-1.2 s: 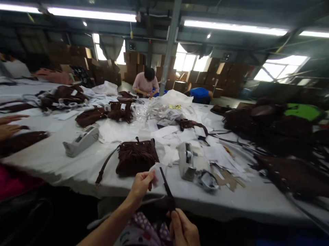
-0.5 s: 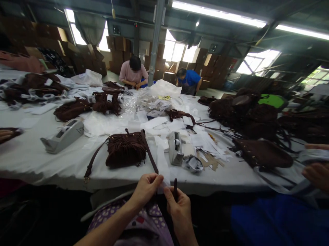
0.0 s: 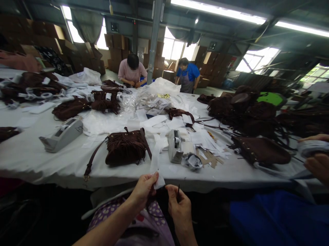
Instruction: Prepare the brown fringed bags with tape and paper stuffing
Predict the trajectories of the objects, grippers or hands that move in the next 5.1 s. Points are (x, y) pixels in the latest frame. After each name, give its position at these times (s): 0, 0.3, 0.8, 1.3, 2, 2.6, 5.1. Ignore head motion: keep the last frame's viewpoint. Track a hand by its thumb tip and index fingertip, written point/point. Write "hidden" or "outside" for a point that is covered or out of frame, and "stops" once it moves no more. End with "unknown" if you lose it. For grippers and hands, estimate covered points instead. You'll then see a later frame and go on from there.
long brown bag strap: (161, 191) (168, 191) (163, 178) (176, 178) (162, 177) (161, 179) (150, 195)
translucent white strap sleeve: (156, 167) (155, 167) (155, 161) (159, 165) (151, 165) (158, 179) outside
left hand: (160, 171)/(159, 183) (159, 171)/(157, 183) (156, 165)/(153, 175) (161, 168)/(160, 179) (156, 169)/(155, 178) (162, 177)/(160, 186) unknown
right hand: (169, 186)/(166, 190) (178, 185)/(175, 187) (194, 167)/(194, 163) (169, 174)/(168, 181) (171, 184)/(168, 193) (168, 187)/(170, 177) (105, 239)/(116, 245)

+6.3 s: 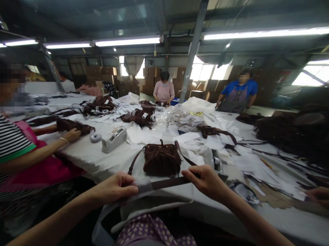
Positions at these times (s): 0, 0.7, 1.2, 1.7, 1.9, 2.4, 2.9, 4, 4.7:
long brown bag strap: (167, 183) (174, 126) (172, 127) (175, 129) (169, 134) (169, 134) (170, 139) (180, 148) (180, 153)
translucent white strap sleeve: (136, 191) (151, 139) (151, 133) (162, 134) (161, 136) (153, 136) (150, 135) (166, 145) (167, 147)
left hand: (140, 187)/(133, 196) (174, 123)/(164, 129) (168, 124)/(162, 127) (169, 130)/(166, 136) (170, 133)/(166, 139) (165, 133)/(158, 138) (165, 135)/(157, 138) (181, 142)/(174, 147) (181, 147)/(174, 150)
right hand: (181, 172)/(194, 184) (178, 121)/(185, 131) (177, 122)/(178, 129) (179, 126)/(182, 132) (170, 132)/(174, 138) (172, 131)/(176, 138) (177, 138)/(180, 146) (181, 149)/(180, 149) (180, 159)/(180, 152)

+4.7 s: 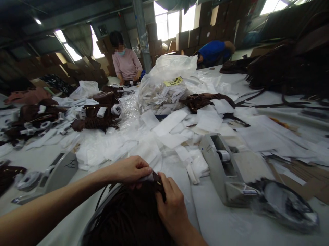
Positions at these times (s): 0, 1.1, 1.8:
brown fringed bag: (131, 217) (130, 234) (131, 229)
long brown bag strap: (156, 178) (142, 194) outside
translucent white strap sleeve: (121, 188) (107, 216) outside
left hand: (154, 169)/(143, 182) (156, 186)/(149, 191) outside
right hand: (161, 188)/(158, 172) (147, 186)/(146, 171) (156, 174)/(166, 188)

